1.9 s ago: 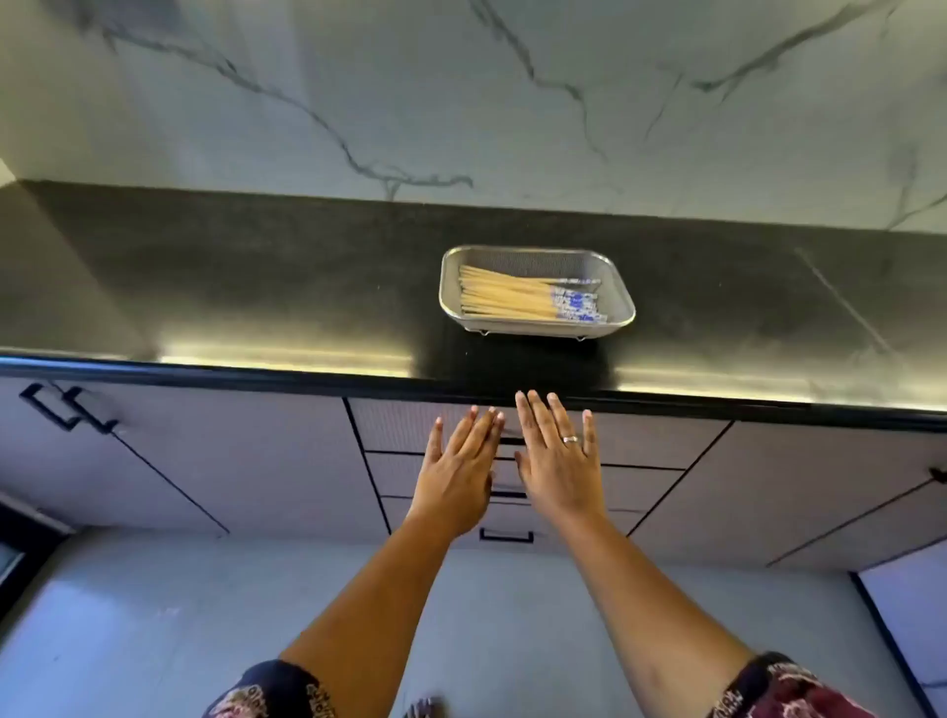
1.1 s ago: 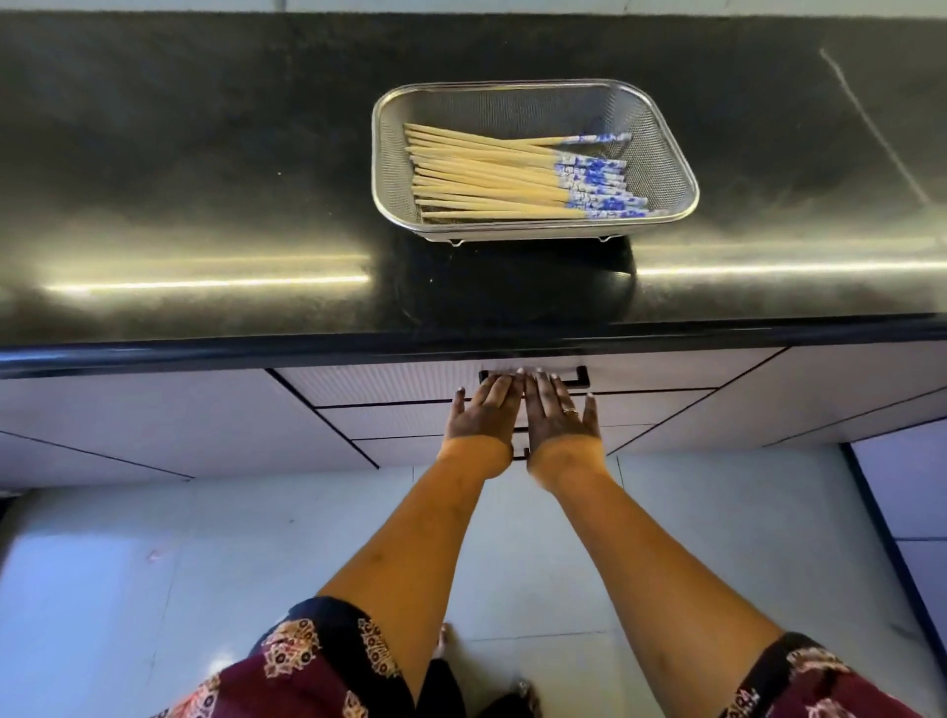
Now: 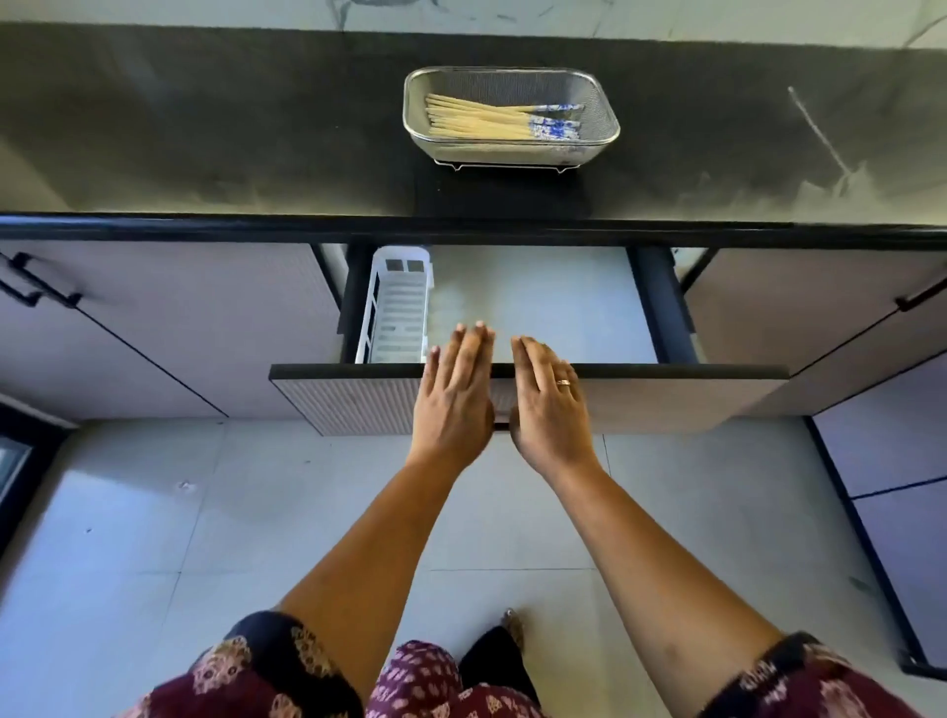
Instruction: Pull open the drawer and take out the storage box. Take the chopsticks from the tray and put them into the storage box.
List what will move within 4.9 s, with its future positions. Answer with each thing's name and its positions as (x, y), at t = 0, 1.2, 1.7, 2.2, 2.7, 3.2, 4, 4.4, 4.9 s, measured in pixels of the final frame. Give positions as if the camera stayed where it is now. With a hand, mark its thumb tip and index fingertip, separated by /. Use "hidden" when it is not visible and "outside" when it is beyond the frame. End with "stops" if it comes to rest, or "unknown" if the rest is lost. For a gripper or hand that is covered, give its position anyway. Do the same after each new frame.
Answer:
kitchen drawer with ribbed front: (525, 338) (537, 399) stops
left hand: (480, 395)/(484, 335) (486, 592)/(471, 517) (401, 507)/(362, 447) (197, 357)/(174, 297) (263, 239)/(261, 190) (378, 125)/(378, 85) (419, 102)/(415, 119) (432, 120)/(442, 125) (447, 141)/(454, 136)
right hand: (527, 405)/(521, 348) (532, 614)/(524, 510) (419, 518)/(434, 429) (231, 354)/(266, 279) (287, 245)/(327, 182) (387, 162)/(424, 109) (433, 146)/(437, 150) (458, 142)/(467, 133) (467, 136)/(476, 128)

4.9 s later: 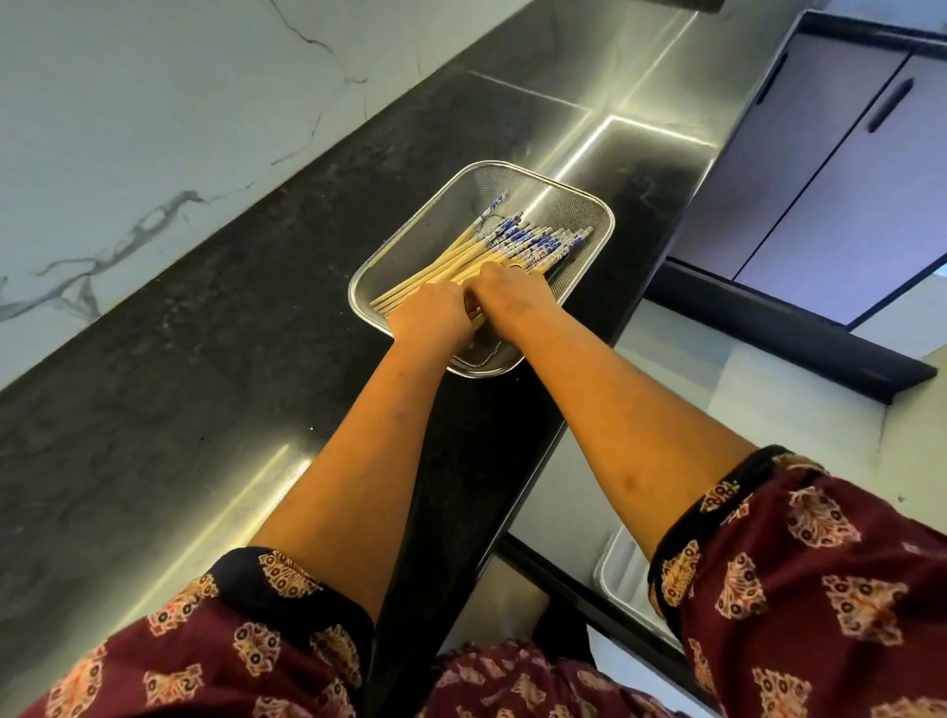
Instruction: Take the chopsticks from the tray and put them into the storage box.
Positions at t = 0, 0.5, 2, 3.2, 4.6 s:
bunch of blue-patterned wooden chopsticks: (481, 293) (485, 271) (445, 192) (473, 188) (739, 532)
left hand: (466, 329)/(458, 316) (482, 318)/(471, 303) (397, 221)/(295, 150) (486, 179)/(502, 170) (710, 488)/(718, 485)
right hand: (482, 306)/(467, 290) (487, 292)/(487, 294) (463, 200)/(457, 222) (472, 271)/(445, 262) (729, 526)/(719, 525)

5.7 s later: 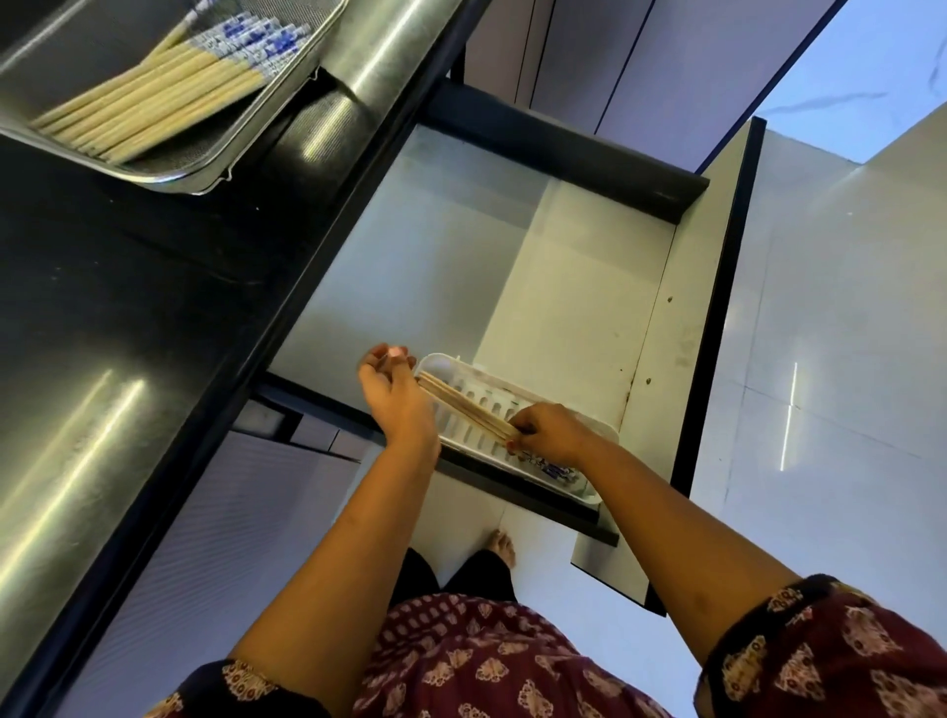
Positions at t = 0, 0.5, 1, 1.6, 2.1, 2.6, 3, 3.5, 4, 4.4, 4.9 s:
bunch of blue-patterned wooden chopsticks: (493, 426) (501, 451) stops
bunch of blue-patterned wooden chopsticks: hidden hidden hidden hidden hidden hidden hidden (190, 100) (200, 108) (190, 101) outside
left hand: (395, 352)/(393, 346) (465, 426)/(479, 421) (469, 424)/(479, 422) (477, 432)/(478, 430) (473, 345)/(473, 339) (226, 151)/(234, 130) (155, 104)/(170, 90) (147, 118)/(159, 104) (166, 133)/(161, 112) (143, 127)/(139, 100) outside
right hand: (507, 443)/(509, 443) (516, 462)/(518, 458) (530, 458)/(514, 440) (533, 464)/(521, 456) (486, 344)/(482, 347) (299, 161)/(284, 155) (200, 84)/(186, 67) (202, 93)/(184, 79) (205, 97)/(187, 78) (198, 90)/(183, 72) outside

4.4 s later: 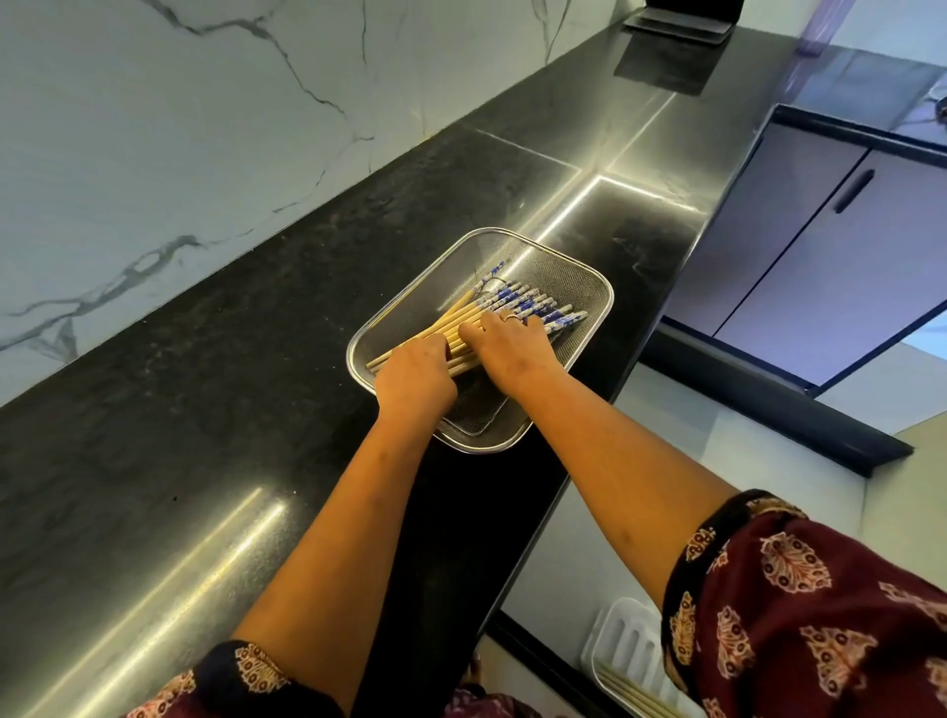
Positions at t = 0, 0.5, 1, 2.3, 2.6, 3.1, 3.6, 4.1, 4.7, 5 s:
bunch of blue-patterned wooden chopsticks: (476, 355) (470, 280) (470, 292) (735, 669) (708, 679) (681, 692) (681, 706) (690, 716) stops
left hand: (442, 374)/(442, 352) (449, 294)/(378, 217) (463, 298)/(471, 279) (702, 608)/(720, 611) (626, 621)/(616, 595) (648, 675)/(664, 664) (644, 675)/(655, 666) (659, 684)/(661, 679) (667, 670)/(681, 666) (673, 667)/(684, 667)
right hand: (484, 348)/(473, 332) (480, 288)/(474, 284) (456, 341)/(441, 324) (732, 676)/(718, 670) (728, 712)/(715, 702) (698, 714)/(690, 696) outside/(695, 703) (718, 711)/(710, 697) (709, 706)/(695, 672) (732, 715)/(714, 679)

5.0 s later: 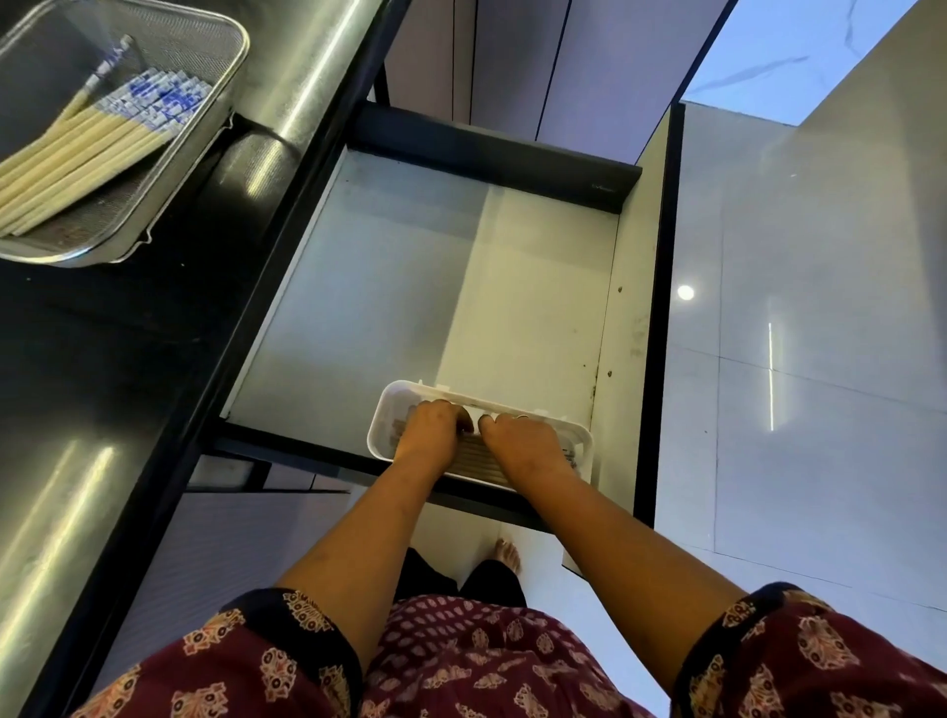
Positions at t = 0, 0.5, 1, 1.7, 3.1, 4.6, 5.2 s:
bunch of blue-patterned wooden chopsticks: hidden hidden hidden hidden (79, 163) (88, 163) (28, 73)
left hand: (453, 421)/(469, 419) (461, 423)/(476, 421) (452, 426)/(460, 420) (202, 240)/(217, 215) (10, 175)/(34, 158) (13, 175)/(44, 157) outside
right hand: (502, 436)/(490, 417) (506, 442)/(493, 420) (497, 433)/(485, 424) (234, 233)/(232, 240) (84, 139)/(62, 137) (79, 141)/(60, 134) outside

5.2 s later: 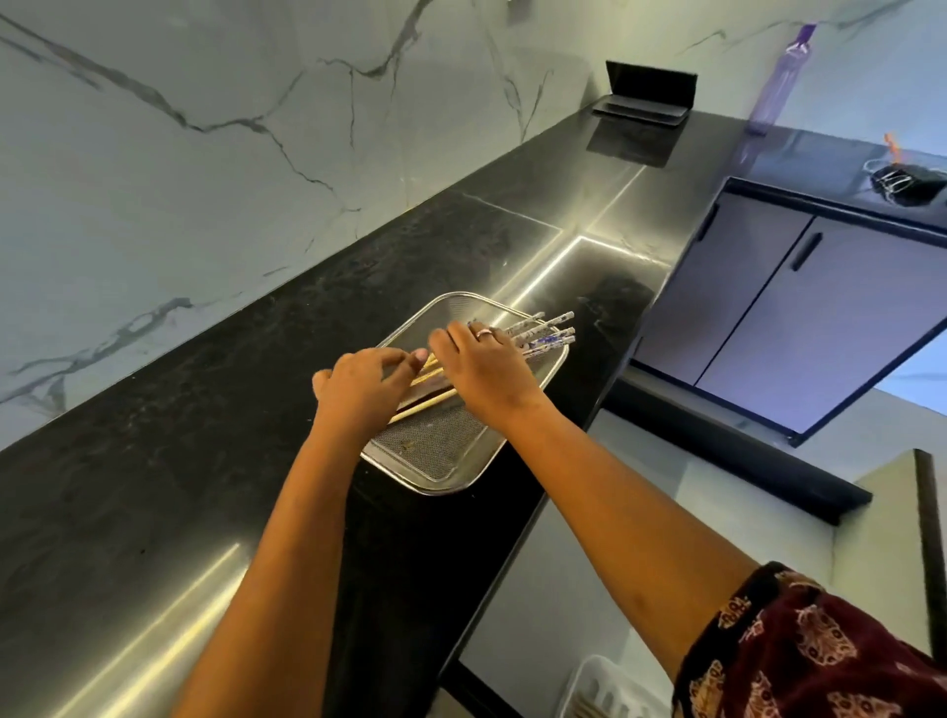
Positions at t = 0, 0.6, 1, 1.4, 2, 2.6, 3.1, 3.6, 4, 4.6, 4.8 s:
bunch of blue-patterned wooden chopsticks: (459, 370) (629, 552) (625, 633) (629, 623) (645, 674) outside outside outside outside outside outside
left hand: (423, 348)/(418, 363) (604, 475)/(625, 483) (577, 551)/(590, 564) (614, 578)/(627, 587) (618, 611)/(622, 617) (609, 670)/(609, 659) (615, 707)/(617, 679) outside/(652, 707) outside/(648, 708) outside outside/(649, 717)
right hand: (453, 354)/(446, 348) (584, 523)/(591, 542) (677, 643)/(655, 694) (707, 635)/(670, 672) outside outside outside outside outside outside outside/(670, 716)

